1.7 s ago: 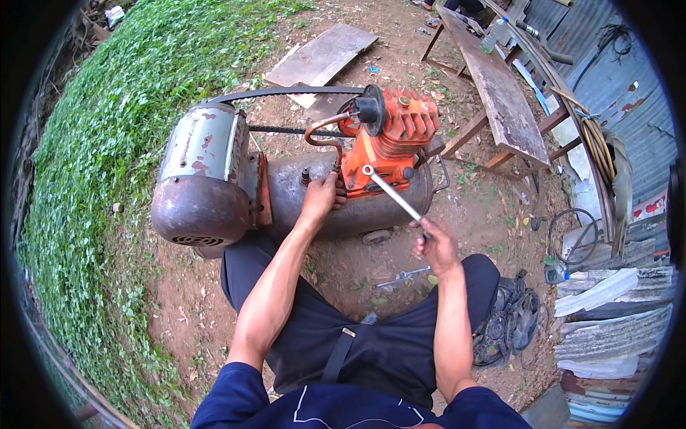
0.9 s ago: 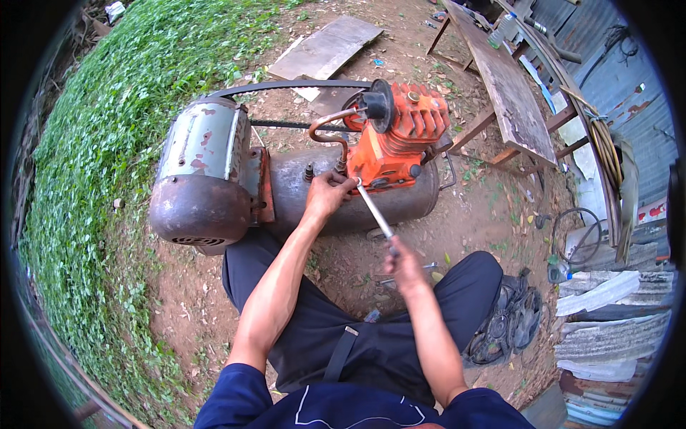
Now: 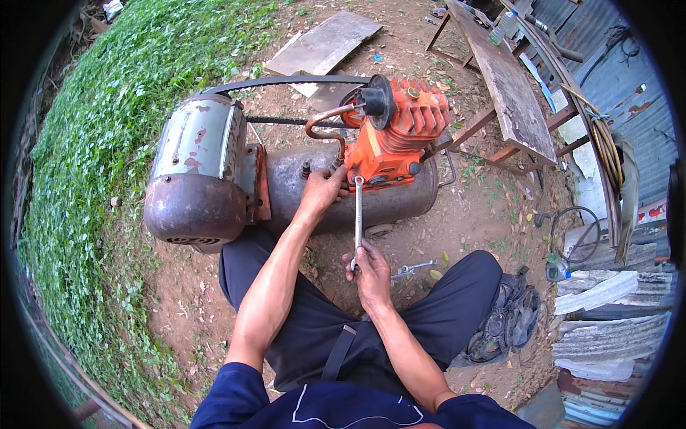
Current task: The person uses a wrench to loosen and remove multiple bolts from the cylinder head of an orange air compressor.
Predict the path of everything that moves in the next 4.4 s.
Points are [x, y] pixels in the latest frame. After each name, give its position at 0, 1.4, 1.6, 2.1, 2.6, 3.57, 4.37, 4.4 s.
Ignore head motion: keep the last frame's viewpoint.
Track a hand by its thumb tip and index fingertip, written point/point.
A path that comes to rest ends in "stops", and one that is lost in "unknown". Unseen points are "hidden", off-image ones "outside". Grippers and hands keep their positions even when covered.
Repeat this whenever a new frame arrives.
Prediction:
silver combination wrench: [359, 220] [375, 208] [352, 221] [351, 222] [344, 221] [347, 218] [388, 198] [388, 196]
left hand: [345, 164]/[346, 180] [345, 162]/[348, 179] [350, 172]/[345, 183] [343, 165]/[348, 180] [353, 186]/[348, 181] [351, 185]/[344, 185] [345, 177]/[345, 180] [343, 175]/[345, 180]
right hand: [360, 249]/[354, 240] [402, 233]/[393, 233] [360, 251]/[353, 247] [344, 255]/[339, 252] [339, 251]/[335, 248] [341, 245]/[333, 249] [421, 210]/[414, 218] [421, 213]/[413, 220]

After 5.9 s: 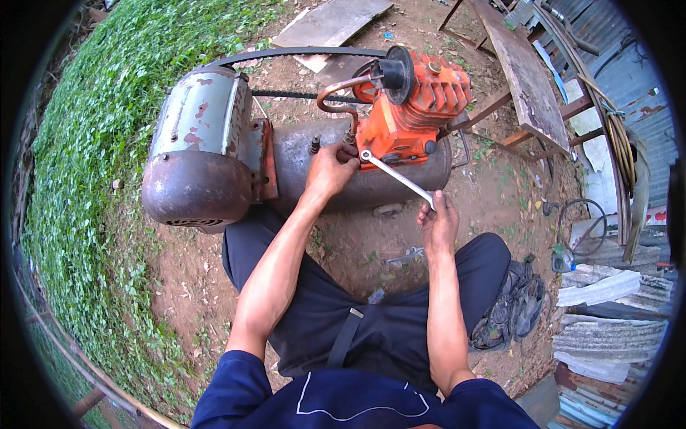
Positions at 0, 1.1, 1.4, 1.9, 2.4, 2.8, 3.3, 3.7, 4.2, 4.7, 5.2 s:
silver combination wrench: [401, 179] [413, 203] [411, 206] [390, 203] [398, 184] [378, 186] [364, 190] [400, 171] [387, 186] [372, 192] [399, 173]
left hand: [356, 161]/[352, 156] [360, 155]/[351, 154] [352, 153]/[341, 162] [357, 165]/[351, 166] [342, 147]/[339, 159] [358, 156]/[357, 154] [371, 163]/[361, 153] [379, 168]/[358, 166] [373, 165]/[358, 164] [373, 166]/[360, 179] [367, 156]/[355, 165]
right hand: [441, 192]/[429, 194] [448, 209]/[434, 211] [438, 220]/[428, 217] [407, 232]/[404, 230] [411, 209]/[413, 194] [381, 216]/[388, 200] [357, 216]/[366, 200] [421, 193]/[417, 170] [398, 218]/[399, 207] [369, 219]/[371, 209] [424, 192]/[425, 188]

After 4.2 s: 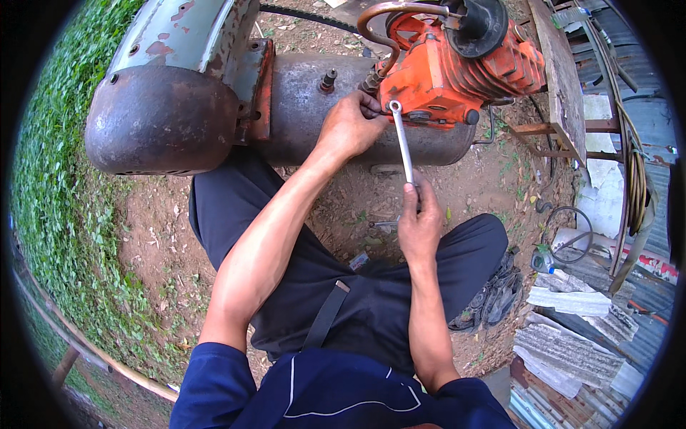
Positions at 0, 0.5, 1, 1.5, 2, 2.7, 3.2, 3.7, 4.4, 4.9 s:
silver combination wrench: [404, 147] [384, 149] [417, 135] [381, 152] [414, 140] [374, 157] [415, 138] [417, 153] [365, 154] [408, 146]
left hand: [392, 119]/[372, 114] [391, 120]/[371, 131] [387, 107]/[369, 114] [389, 105]/[377, 104] [387, 106]/[372, 107] [387, 104]/[374, 105] [386, 105]/[373, 104] [390, 109]/[380, 100] [385, 105]/[374, 102] [383, 106]/[371, 108]
right hand: [410, 188]/[413, 174] [376, 181]/[379, 169] [441, 163]/[443, 158] [376, 177]/[368, 180] [435, 157]/[430, 167] [365, 183]/[351, 193] [450, 146]/[439, 158] [452, 178]/[434, 178] [349, 182]/[338, 182] [433, 171]/[422, 182]

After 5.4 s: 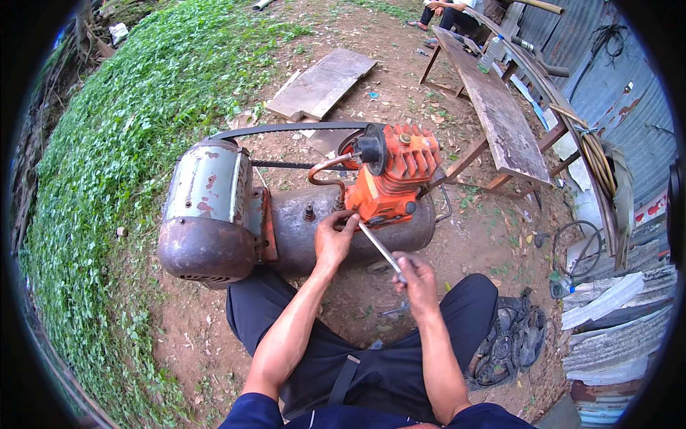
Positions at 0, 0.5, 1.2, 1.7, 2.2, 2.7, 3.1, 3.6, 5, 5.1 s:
silver combination wrench: [382, 250] [352, 257] [388, 237] [358, 259] [379, 245] [380, 249] [352, 260] [355, 259] [385, 235] [387, 240]
right hand: [402, 258]/[394, 256] [344, 279]/[338, 284] [422, 246]/[416, 256] [361, 286]/[354, 286] [403, 261]/[398, 274] [406, 269]/[399, 274] [347, 292]/[345, 289] [356, 285]/[345, 291] [409, 243]/[405, 253] [412, 247]/[404, 258]

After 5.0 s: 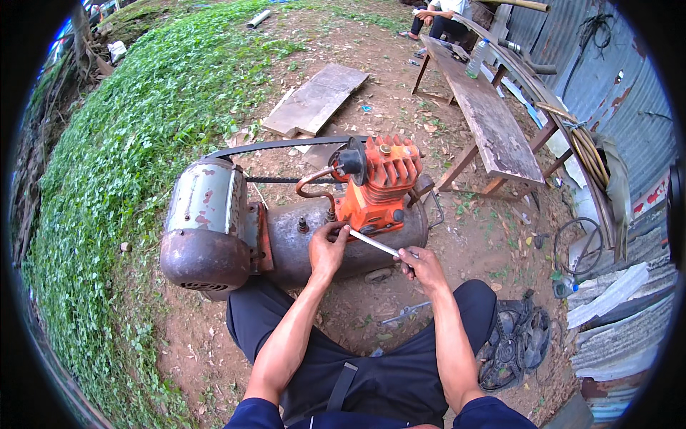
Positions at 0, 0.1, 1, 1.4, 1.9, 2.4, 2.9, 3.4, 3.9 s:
silver combination wrench: [377, 245] [378, 248] [380, 243] [373, 256] [354, 267] [383, 244] [348, 268] [381, 245] [362, 265]
right hand: [400, 250]/[397, 261] [403, 255]/[397, 265] [407, 245]/[405, 257] [396, 272]/[393, 278] [358, 293]/[350, 301] [415, 250]/[409, 257] [349, 297]/[341, 295] [411, 251]/[404, 261] [375, 288]/[372, 285]

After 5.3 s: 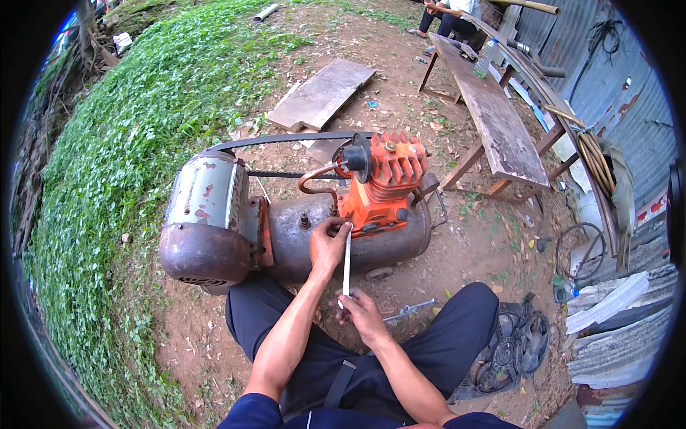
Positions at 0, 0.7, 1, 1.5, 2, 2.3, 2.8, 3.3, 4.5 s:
silver combination wrench: [347, 266] [386, 245] [358, 266] [374, 254] [380, 257] [385, 248] [405, 254] [398, 256] [383, 258]
left hand: [349, 224]/[344, 223] [351, 225]/[348, 223] [350, 225]/[345, 224] [350, 226]/[346, 223] [357, 229]/[352, 224] [354, 228]/[348, 223] [348, 230]/[346, 226] [338, 229]/[335, 221] [338, 238]/[336, 241]
right hand: [343, 296]/[338, 296] [419, 256]/[413, 262] [368, 295]/[361, 297] [401, 269]/[392, 281] [409, 273]/[399, 277] [422, 262]/[411, 268] [441, 267]/[430, 272] [432, 265]/[422, 272] [407, 289]/[402, 289]

